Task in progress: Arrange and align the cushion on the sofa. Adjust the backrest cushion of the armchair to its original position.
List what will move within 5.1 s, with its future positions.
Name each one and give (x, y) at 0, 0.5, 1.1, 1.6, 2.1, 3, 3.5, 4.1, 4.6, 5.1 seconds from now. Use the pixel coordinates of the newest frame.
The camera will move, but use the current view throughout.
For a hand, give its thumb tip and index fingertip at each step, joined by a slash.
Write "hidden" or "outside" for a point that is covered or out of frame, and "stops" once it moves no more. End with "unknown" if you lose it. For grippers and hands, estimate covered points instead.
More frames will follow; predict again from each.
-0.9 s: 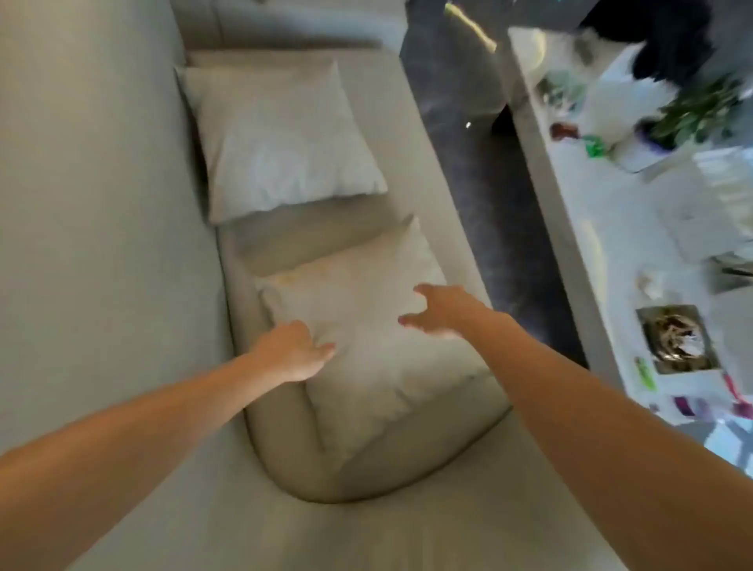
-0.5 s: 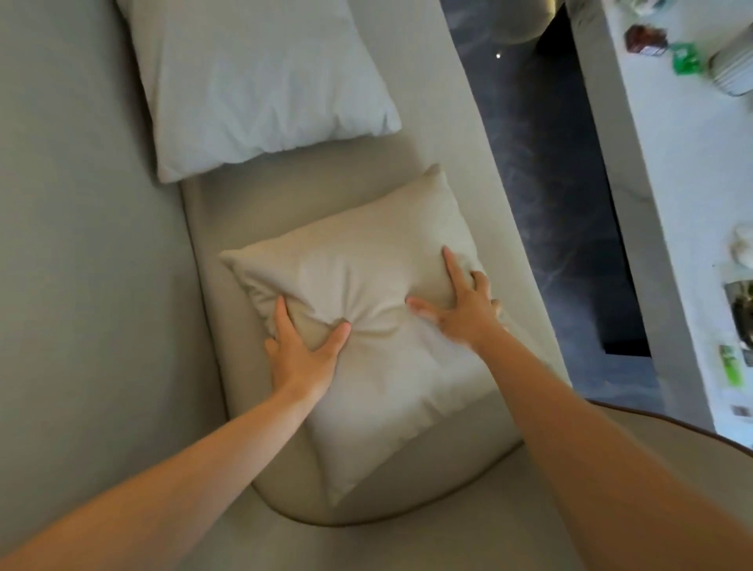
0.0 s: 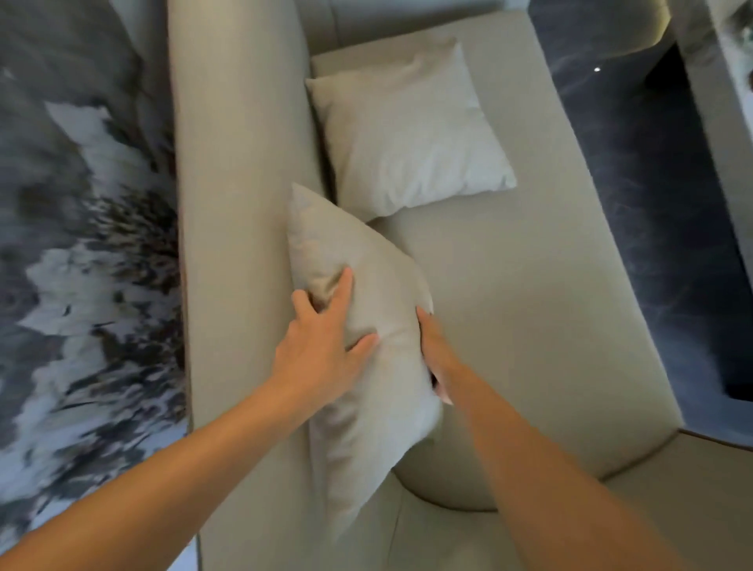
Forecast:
cream square cushion: (362, 347) (346, 254) stops
cream square cushion: (409, 132) (409, 132) (397, 141) (322, 94) (316, 82) stops
cream curved sofa: (482, 306) (482, 306) (482, 306) (482, 306) (482, 306) outside outside (415, 551) (388, 515) (407, 502)
left hand: (377, 328)/(341, 261) (390, 153)/(374, 142) (388, 168)/(351, 135) (338, 113)/(325, 66) (282, 202)/(287, 186) outside outside (250, 551)/(221, 494) (223, 513)/(200, 459) (226, 513)/(205, 464)
right hand: (415, 306)/(413, 315) (438, 171)/(450, 161) (426, 152)/(454, 127) (374, 127)/(373, 146) (343, 201)/(338, 172) outside outside outside/(386, 545) outside/(358, 505) outside/(359, 503)

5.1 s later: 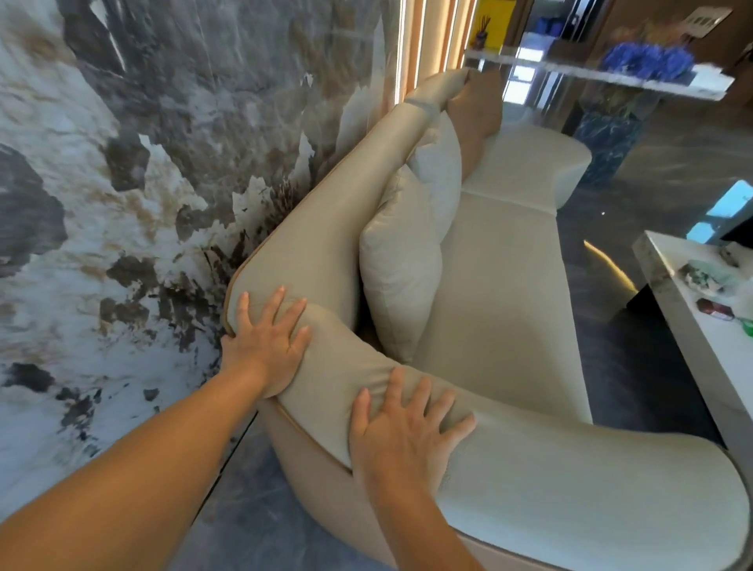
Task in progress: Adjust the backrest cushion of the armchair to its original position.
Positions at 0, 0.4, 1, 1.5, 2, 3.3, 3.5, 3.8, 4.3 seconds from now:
left hand: (307, 326)/(302, 300) (285, 525)/(269, 508) unknown
right hand: (367, 392)/(400, 370) outside/(441, 547) unknown

